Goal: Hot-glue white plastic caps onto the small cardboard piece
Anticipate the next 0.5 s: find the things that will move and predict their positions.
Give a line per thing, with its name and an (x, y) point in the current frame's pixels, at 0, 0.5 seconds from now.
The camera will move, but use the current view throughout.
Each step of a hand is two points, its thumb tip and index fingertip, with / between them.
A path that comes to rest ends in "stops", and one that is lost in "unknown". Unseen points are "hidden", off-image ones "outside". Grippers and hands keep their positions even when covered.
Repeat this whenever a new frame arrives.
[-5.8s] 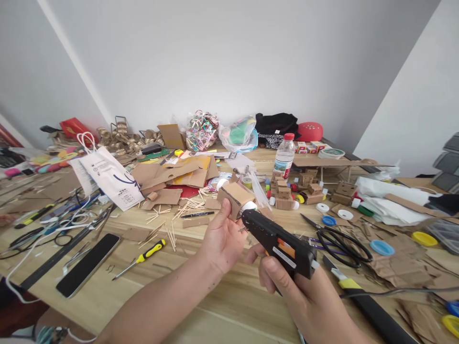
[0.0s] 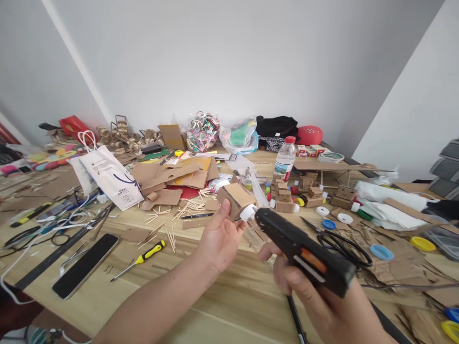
black hot glue gun: (303, 251) (359, 237)
right hand: (275, 257)/(266, 259) (332, 237)/(301, 254)

